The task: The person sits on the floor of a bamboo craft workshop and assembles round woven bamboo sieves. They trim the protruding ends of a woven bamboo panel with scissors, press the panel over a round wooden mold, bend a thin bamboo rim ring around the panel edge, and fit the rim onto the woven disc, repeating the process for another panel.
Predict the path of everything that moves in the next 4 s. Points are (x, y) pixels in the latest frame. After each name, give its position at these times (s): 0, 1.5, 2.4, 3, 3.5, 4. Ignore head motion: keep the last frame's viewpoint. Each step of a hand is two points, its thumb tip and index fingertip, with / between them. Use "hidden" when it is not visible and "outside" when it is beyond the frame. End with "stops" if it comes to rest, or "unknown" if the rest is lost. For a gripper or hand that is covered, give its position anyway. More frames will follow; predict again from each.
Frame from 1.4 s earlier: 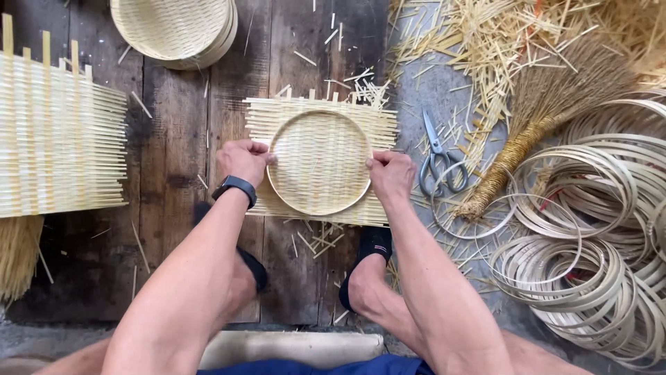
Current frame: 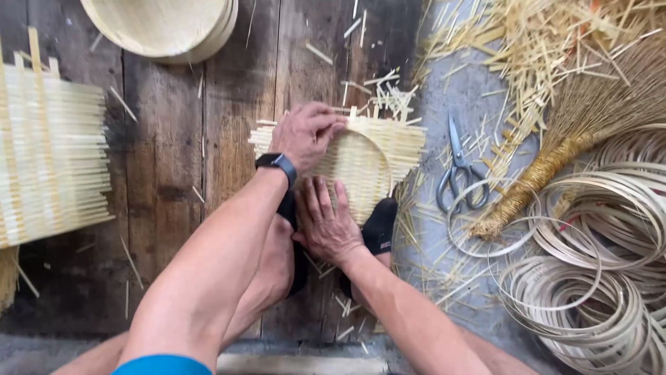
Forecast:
woven bamboo sieve panel: (343, 172) (329, 192) (358, 200) (315, 178) (331, 166) (325, 165)
thin bamboo rim ring: (341, 177) (329, 192) (360, 200) (314, 180) (330, 168) (325, 168)
round wooden mold: hidden hidden (359, 193) (313, 174) (334, 164) (328, 165)
large metal scissors: (459, 167) (459, 167) (459, 167) (442, 168) (496, 189) (411, 214)
left hand: (341, 134)/(342, 131) (322, 124)/(316, 135) (348, 242)/(352, 228) (327, 196)/(294, 151) (325, 199)/(345, 153) (321, 195)/(342, 152)
right hand: (293, 234)/(299, 191) (361, 133)/(359, 151) (469, 217)/(466, 211) (437, 195)/(457, 182) (442, 204)/(441, 212) (391, 211)/(392, 232)

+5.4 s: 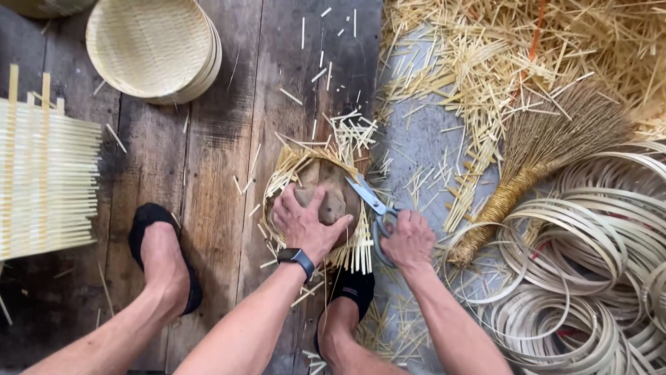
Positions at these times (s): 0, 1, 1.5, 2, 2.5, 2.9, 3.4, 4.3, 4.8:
woven bamboo sieve panel: (317, 203) (311, 216) (317, 217) (319, 218) (311, 216) (310, 210) (317, 212) stops
round wooden mold: (322, 203) (316, 216) (322, 213) (324, 214) (315, 215) (312, 209) (320, 213) stops
large metal scissors: (381, 210) (386, 202) (386, 195) (380, 201) (382, 204) (384, 203) (388, 199) (375, 198) (387, 203)
left hand: (348, 223)/(327, 194) (321, 249)/(331, 213) (336, 231)/(307, 180) (325, 238)/(314, 180) (306, 237)/(329, 191) (332, 236)/(324, 191) (329, 251)/(333, 213) (328, 233)/(320, 175) (309, 231)/(329, 181)
right hand: (388, 224)/(405, 219) (385, 210)/(408, 209) (386, 210)/(409, 203) (394, 212)/(408, 207) (407, 212)/(412, 211) (398, 213)/(407, 207) (397, 209)/(406, 206) (389, 213)/(407, 202) (399, 216)/(411, 207)

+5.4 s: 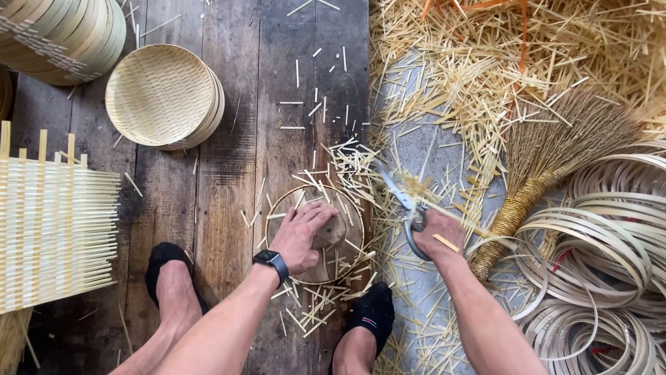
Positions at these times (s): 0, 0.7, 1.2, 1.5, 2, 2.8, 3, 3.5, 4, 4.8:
woven bamboo sieve panel: (314, 234) (334, 237) (333, 235) (329, 245) (326, 226) (328, 230) (315, 237) (300, 226) (166, 89) (149, 84)
thin bamboo rim ring: (314, 234) (334, 237) (333, 235) (329, 245) (326, 226) (328, 230) (318, 237) (300, 226) (166, 89) (149, 84)
round wooden mold: (319, 232) (333, 238) (331, 238) (328, 246) (326, 225) (335, 236) (347, 240) (414, 227) (418, 227) (420, 225)
large metal scissors: (412, 208) (430, 201) stops
left hand: (308, 251)/(334, 210) (355, 191)/(345, 188) (294, 202)/(289, 200) (290, 230)/(283, 229) (296, 252)/(299, 251) (291, 233)/(298, 215) (278, 221)/(295, 222) (353, 246)/(337, 212) (182, 143)/(192, 135) (165, 142)/(173, 124)
right hand: (406, 226)/(422, 231) (372, 225)/(375, 225) (374, 248)/(375, 249) (373, 251)/(371, 253) (355, 255)/(352, 257) (316, 258)/(356, 219) (358, 247)/(359, 225) (392, 236)/(424, 214) (395, 237)/(426, 213) (400, 234)/(431, 212)

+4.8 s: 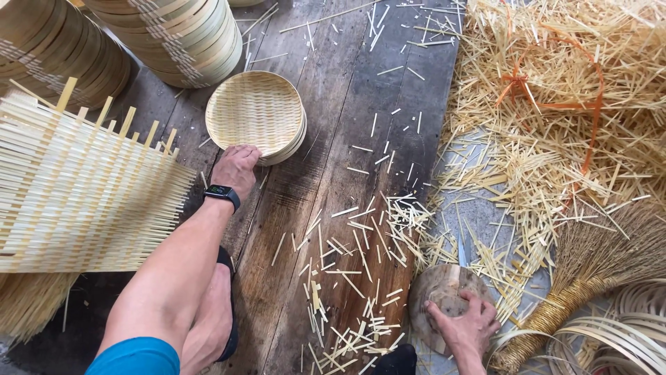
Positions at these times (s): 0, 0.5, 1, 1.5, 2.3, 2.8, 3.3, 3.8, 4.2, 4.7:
round wooden mold: (450, 306) (362, 276) (359, 261) hidden hidden hidden hidden hidden hidden hidden
woven bamboo sieve panel: (83, 193) (83, 193) (54, 189) (361, 264) (364, 276) (369, 278) (371, 276) (370, 274) (380, 282) (380, 282)
thin bamboo rim ring: outside outside outside outside outside outside outside outside outside (419, 339)
left hand: (247, 164)/(259, 151) (321, 258)/(326, 251) (78, 251)/(68, 250) (318, 315)/(339, 300) (316, 265)/(311, 255) (353, 317)/(385, 267) (353, 306)/(385, 296) (353, 304)/(385, 293) (429, 323)/(423, 292) (343, 252)/(361, 251)
right hand: (428, 310)/(462, 296) (420, 282)/(399, 276) (391, 280)/(384, 280) (455, 293)/(420, 283) (409, 300)/(413, 294) (413, 299)/(418, 294) outside outside outside (558, 337)/(545, 300)

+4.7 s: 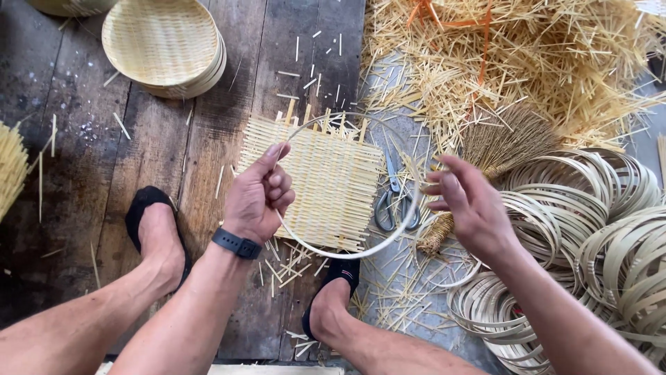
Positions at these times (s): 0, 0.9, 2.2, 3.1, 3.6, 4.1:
thin bamboo rim ring: (346, 185) (315, 212) (320, 187) (319, 186) (317, 182) (319, 169)
left hand: (273, 149)/(290, 149) (277, 143)/(285, 164) (264, 175)/(267, 162) (270, 176)/(268, 169) (274, 167)/(269, 161) (317, 153)/(315, 153)
right hand: (446, 176)/(438, 160) (391, 153)/(372, 166) (356, 196)/(362, 192) (358, 197)/(363, 193) (336, 195)/(353, 180) (275, 233)/(280, 204)

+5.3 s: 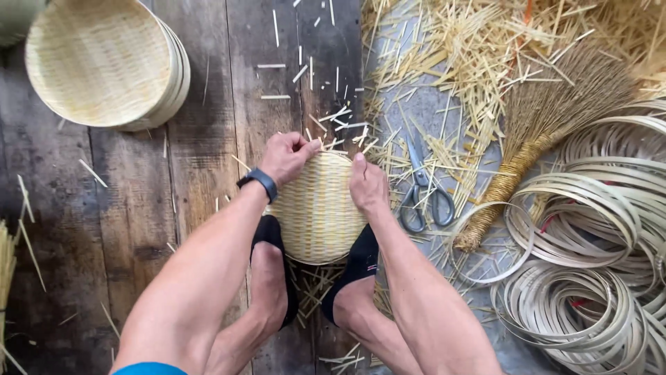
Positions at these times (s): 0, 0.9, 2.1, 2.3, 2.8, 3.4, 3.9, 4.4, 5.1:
round wooden mold: hidden hidden (315, 193) (311, 203) (309, 208) (316, 211) (323, 230) stops
large metal scissors: (421, 181) (421, 181) (488, 220) (463, 223) (425, 234) (395, 212) (385, 203) stops
woven bamboo sieve panel: (316, 208) (352, 196) (314, 196) (310, 205) (310, 206) (314, 210) (320, 231) stops
thin bamboo rim ring: (316, 208) (351, 189) (315, 195) (311, 205) (309, 208) (313, 212) (319, 230) stops
left hand: (317, 143)/(308, 154) (344, 188)/(319, 177) (335, 213)/(321, 176) (330, 213)/(311, 178) (326, 245)/(316, 185) (336, 241)/(332, 204) (327, 257)/(339, 221) (325, 241)/(309, 190) (311, 244)/(335, 195)
right hand: (359, 153)/(354, 171) (536, 210)/(543, 220) (438, 237)/(434, 237) (412, 237)/(415, 230) (405, 236)/(423, 244) (398, 216)/(414, 216) (377, 210)/(406, 200) (400, 209)/(409, 205) (391, 210)/(415, 206)

